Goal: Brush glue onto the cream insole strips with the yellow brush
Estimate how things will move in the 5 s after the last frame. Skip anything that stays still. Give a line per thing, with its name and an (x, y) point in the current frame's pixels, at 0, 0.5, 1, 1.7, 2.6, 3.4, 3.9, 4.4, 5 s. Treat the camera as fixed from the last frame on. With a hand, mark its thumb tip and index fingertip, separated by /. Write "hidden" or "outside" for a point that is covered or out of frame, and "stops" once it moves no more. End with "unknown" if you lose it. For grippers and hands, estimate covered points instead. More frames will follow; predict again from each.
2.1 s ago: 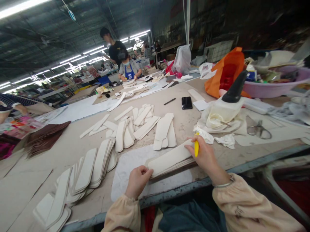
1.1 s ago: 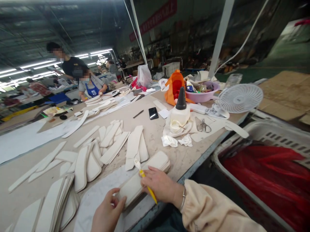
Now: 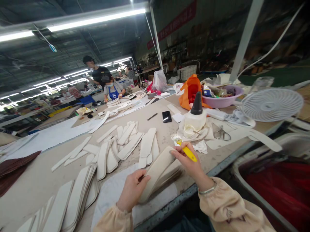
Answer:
yellow glue brush: (187, 151) (186, 152) (183, 151) (183, 152) (184, 154) stops
cream insole strip: (157, 171) (169, 193) (175, 199) (174, 193) (176, 199) (176, 194) (174, 193) (173, 197) (174, 201)
left hand: (149, 176)/(150, 180) (166, 196)/(170, 200) (178, 213)/(186, 217) (173, 210)/(186, 213) (181, 223)/(188, 222) (183, 231)/(190, 224) (177, 213)/(179, 204) (172, 208)/(176, 205) (180, 221)/(180, 210)
right hand: (173, 152)/(181, 148) (172, 152)/(180, 151) (172, 154)/(179, 152) (171, 156)/(178, 152) stops

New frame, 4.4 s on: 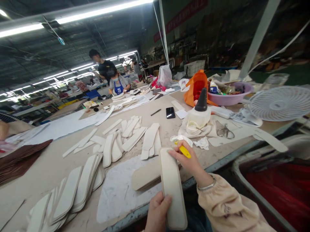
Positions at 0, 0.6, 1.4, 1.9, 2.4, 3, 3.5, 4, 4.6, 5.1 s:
yellow glue brush: (184, 150) (184, 148) (182, 148) (182, 155) (184, 151) (181, 154) (182, 155) (154, 168) (166, 159) (161, 163)
cream insole strip: (172, 187) (173, 190) (172, 188) (170, 176) (159, 179) (105, 139) (104, 148) stops
left hand: (171, 195)/(175, 193) (178, 206)/(178, 197) (182, 212)/(177, 200) unknown
right hand: (171, 151)/(179, 149) (172, 150)/(180, 148) (171, 154)/(179, 151) (171, 154)/(177, 154) (175, 150)/(180, 150) (171, 153)/(175, 151) (174, 153)/(174, 151) (149, 167)/(150, 171) (162, 157)/(163, 162) (156, 162)/(157, 167)

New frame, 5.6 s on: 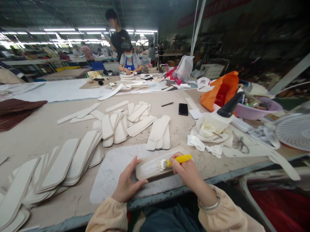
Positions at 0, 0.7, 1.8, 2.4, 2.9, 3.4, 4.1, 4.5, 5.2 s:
yellow glue brush: (177, 160) (185, 161) (168, 164) (172, 166) (202, 156) (212, 155) (220, 152) (220, 151) (216, 152)
cream insole strip: (160, 128) (160, 128) (160, 128) (160, 128) (160, 128) (160, 128) (163, 124) (167, 130) (179, 151)
left hand: (145, 180)/(136, 157) (144, 178)/(136, 157) (146, 181)/(136, 157) (144, 178)/(136, 157) (143, 177)/(138, 158) (137, 175)/(139, 158) (164, 135)/(159, 133) unknown
right hand: (172, 159)/(171, 163) (184, 159)/(182, 159) (164, 160)/(162, 164) (170, 162)/(168, 165) (198, 153)/(193, 153) (207, 150)/(199, 150) (215, 146)/(208, 144) (214, 146)/(208, 143) (205, 147)/(209, 147)

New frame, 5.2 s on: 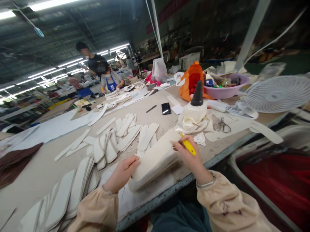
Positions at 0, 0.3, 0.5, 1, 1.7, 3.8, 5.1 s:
yellow glue brush: (187, 145) (179, 149) (176, 150) (174, 153) (158, 173) (183, 144) (167, 156)
cream insole strip: (155, 155) (153, 166) (151, 167) (152, 168) (152, 170) (166, 184) (164, 188)
left hand: (140, 162)/(141, 167) (135, 173)/(136, 166) (134, 175)/(132, 169) (134, 176)/(133, 174) (134, 176)/(133, 176) (162, 205)/(167, 201) (164, 204)/(164, 199)
right hand: (176, 143)/(182, 142) (171, 148)/(177, 146) (169, 151)/(173, 149) (168, 151)/(170, 150) (157, 171)/(155, 173) (173, 148)/(179, 144) (161, 163)/(163, 156)

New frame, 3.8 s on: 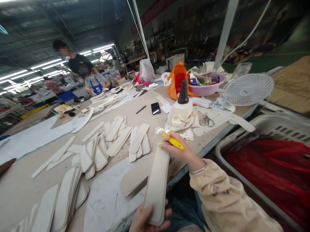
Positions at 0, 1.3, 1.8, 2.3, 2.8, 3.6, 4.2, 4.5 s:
yellow glue brush: (172, 140) (158, 155) (164, 143) (167, 146) (165, 153) (166, 156) (166, 149) (170, 146)
cream insole strip: (158, 182) (158, 187) (158, 186) (159, 182) (153, 187) (134, 180) (89, 148) (91, 150)
left hand: (156, 204)/(161, 199) (158, 202)/(158, 198) (158, 204)/(159, 202) (153, 202)/(158, 197) (144, 202)/(151, 196) (98, 198)/(106, 193) (84, 149)/(82, 149) (99, 159)/(92, 156)
right hand: (162, 145)/(168, 142) (152, 162)/(154, 155) (156, 151)/(161, 142) (160, 145)/(162, 143) (157, 158)/(161, 153) (157, 157)/(160, 156) (159, 150)/(160, 149) (162, 146)/(162, 145)

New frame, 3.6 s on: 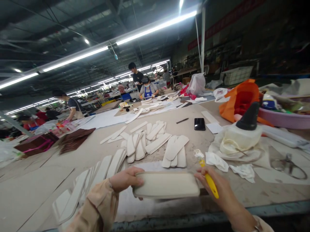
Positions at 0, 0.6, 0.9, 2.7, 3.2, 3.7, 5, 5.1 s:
yellow glue brush: (209, 180) (211, 173) (217, 172) hidden hidden hidden (212, 172) (203, 175)
cream insole strip: (166, 185) (135, 138) stops
left hand: (144, 181)/(147, 182) (134, 138)/(132, 138) (142, 151)/(137, 146) unknown
right hand: (197, 176)/(201, 177) (201, 169)/(202, 169) (206, 167)/(205, 166) unknown

